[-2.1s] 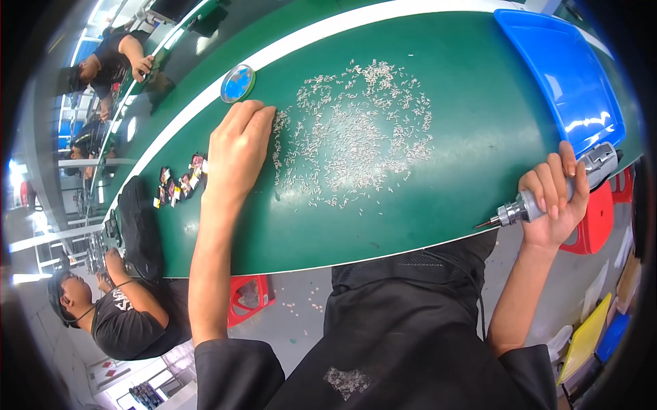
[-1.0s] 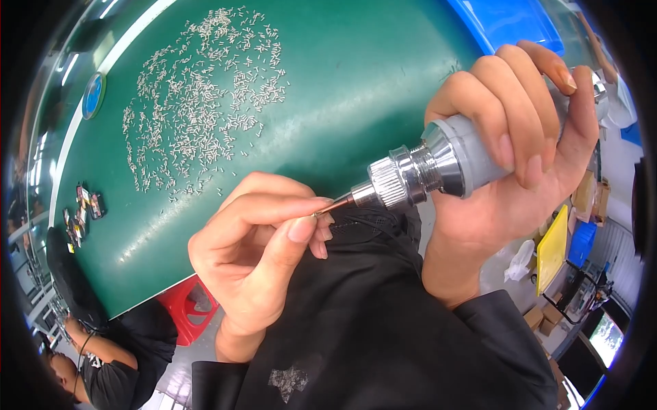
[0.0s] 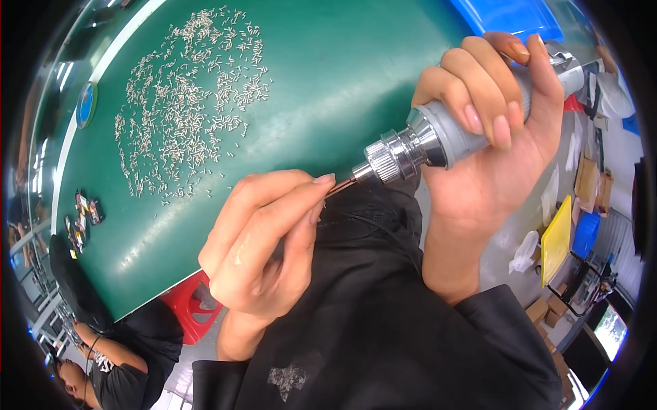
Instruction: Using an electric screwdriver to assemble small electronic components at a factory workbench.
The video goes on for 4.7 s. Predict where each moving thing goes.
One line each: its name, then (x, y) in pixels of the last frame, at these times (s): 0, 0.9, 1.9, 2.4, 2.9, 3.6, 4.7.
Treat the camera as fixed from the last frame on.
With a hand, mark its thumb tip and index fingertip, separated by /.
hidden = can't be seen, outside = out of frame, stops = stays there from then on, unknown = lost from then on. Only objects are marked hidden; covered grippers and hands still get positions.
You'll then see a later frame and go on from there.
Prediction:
grey electric screwdriver: (467, 125) (479, 99) (503, 146) (469, 159) (502, 151) (533, 104) (512, 103)
small black electronic module: hidden (121, 4) (386, 94) (401, 131) (395, 140) hidden hidden
tiny silver screw: (323, 199) (352, 175) (397, 242) (365, 248) (400, 223) hidden hidden
left hand: (300, 195)/(314, 180) (119, 19)/(103, 21) (331, 123)/(378, 72) (354, 150)/(384, 114) (344, 157)/(378, 122) unknown
right hand: (544, 52)/(531, 62) (500, 63)/(491, 79) (494, 128)/(486, 152) (438, 149)/(431, 169) (509, 125)/(489, 142) (592, 80)/(565, 85) (596, 94)/(565, 90)

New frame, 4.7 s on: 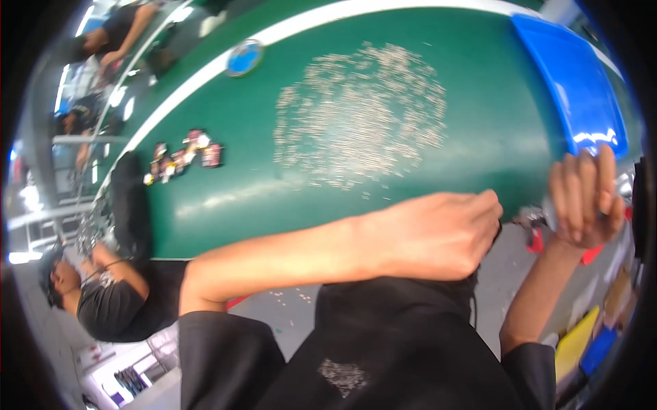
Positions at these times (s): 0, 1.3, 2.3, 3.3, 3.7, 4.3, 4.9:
grey electric screwdriver: (575, 203) hidden (547, 213) (548, 197) (558, 180) stops
tiny silver screw: hidden hidden (431, 233) (457, 206) (466, 196) (468, 204) (482, 211)
left hand: (456, 240)/(479, 219) (268, 101)/(270, 94) (428, 229)/(425, 230) (440, 220)/(444, 216) (373, 185)/(358, 145) outside outside

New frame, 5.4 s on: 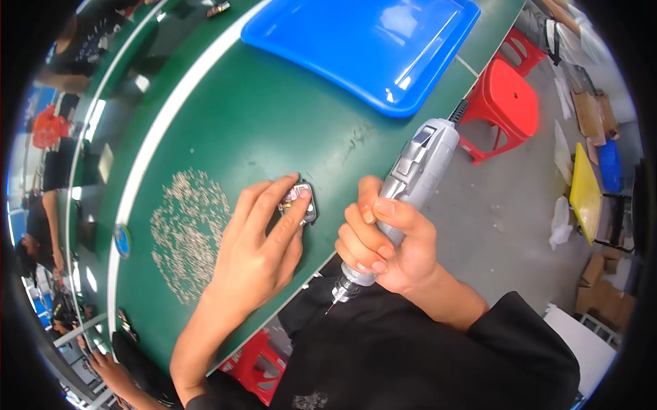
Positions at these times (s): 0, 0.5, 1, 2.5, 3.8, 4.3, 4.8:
grey electric screwdriver: (398, 203) (386, 233) (383, 234) (345, 207) (370, 188) (364, 188) hidden
small black electronic module: (300, 202) (329, 227) (326, 227) (316, 237) (142, 335) stops
left hand: (287, 229)/(306, 193) (311, 237)/(317, 211) (313, 244)/(318, 223) (316, 252)/(321, 228) (214, 323)/(208, 312) (209, 318)/(203, 309) (210, 315)/(205, 308)
right hand: (379, 200)/(381, 218) (356, 240)/(356, 256) (352, 244)/(356, 254) (359, 149)/(336, 195) (372, 129)/(372, 151) (370, 130)/(368, 156) unknown

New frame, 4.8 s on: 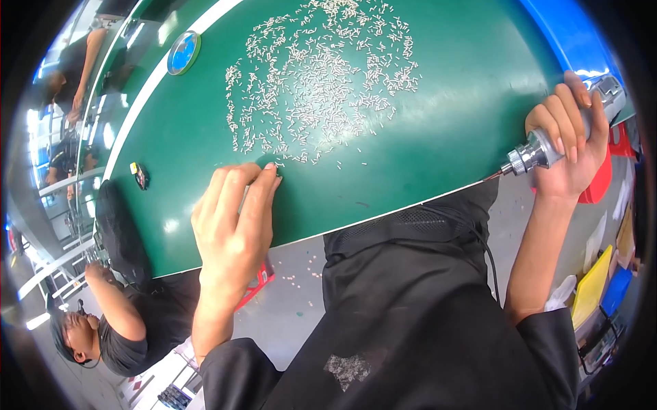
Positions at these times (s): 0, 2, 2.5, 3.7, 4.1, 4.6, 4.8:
grey electric screwdriver: hidden (551, 172) (542, 138) (571, 109) (565, 167) (554, 166) (595, 160)
small black electronic module: hidden hidden hidden outside (520, 101) (521, 123) (517, 125)
tiny silver screw: hidden (417, 202) (416, 177) (517, 139) (505, 217) (517, 191) (521, 181)
left hand: (263, 182)/(270, 167) (406, 195)/(403, 200) (392, 182)/(369, 139) (385, 7)/outside (468, 112)/(495, 89) (466, 141)/(492, 115) (463, 147)/(486, 115)

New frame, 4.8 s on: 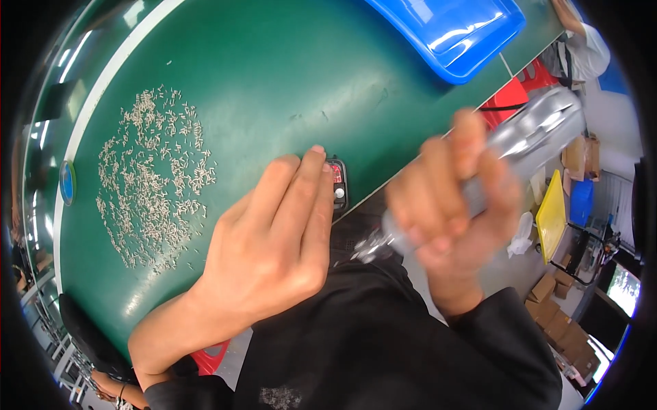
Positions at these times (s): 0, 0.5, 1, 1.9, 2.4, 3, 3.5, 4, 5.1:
grey electric screwdriver: (467, 184) (472, 111) (453, 116) (437, 112) (427, 130) (439, 128) (439, 123) (403, 138) (355, 230)
small black electronic module: (337, 183) (342, 187) (348, 188) (179, 239) (82, 307) stops
tiny silver screw: (337, 264) (340, 169) hidden hidden hidden hidden hidden hidden hidden
left hand: (303, 210)/(314, 169) (296, 209)/(315, 170) (296, 215)/(318, 171) (161, 279)/(141, 250) (108, 237)/(103, 227) (108, 231)/(105, 223) (105, 220)/(103, 214) (154, 286)/(160, 284) (247, 279)/(250, 280)
right hand: (500, 148)/(466, 169) (542, 39)/(502, 58) (511, 30)/(475, 66) (493, 44)/(478, 66) (459, 70)/(451, 92) (467, 72)/(459, 94) (467, 71)/(459, 93) (451, 60)/(436, 86) (478, 104)/(424, 161)

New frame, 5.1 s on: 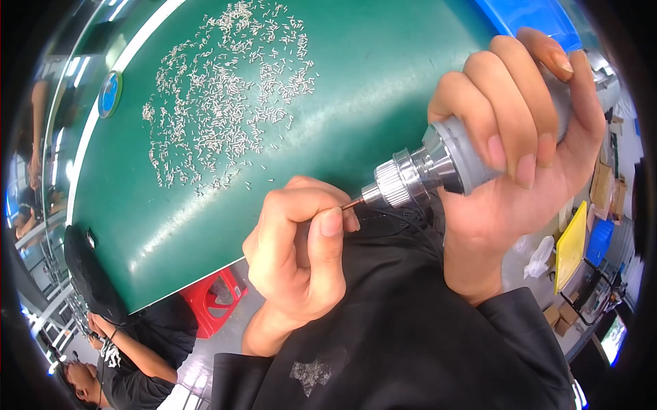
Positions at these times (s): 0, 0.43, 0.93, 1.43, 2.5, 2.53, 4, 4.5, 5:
grey electric screwdriver: (493, 141) (500, 102) (502, 100) (512, 97) (503, 164) (503, 163) hidden (556, 120) (554, 123)
small black electronic module: hidden outside outside outside (472, 116) (473, 116) (459, 126) stops
tiny silver screw: (341, 208) (340, 183) (381, 176) (405, 175) hidden hidden hidden hidden hidden
left hand: (331, 201)/(332, 206) (287, 184)/(235, 147) (145, 14)/(123, 12) outside (407, 143)/(438, 110) (407, 142)/(438, 109) (395, 151)/(427, 117) (405, 161)/(434, 124) (400, 157)/(432, 123)
right hand: (581, 62)/(568, 76) (551, 44)/(540, 58) (516, 71)/(506, 81) (507, 71)/(502, 87) (484, 148)/(474, 161) (484, 147)/(475, 160) unknown

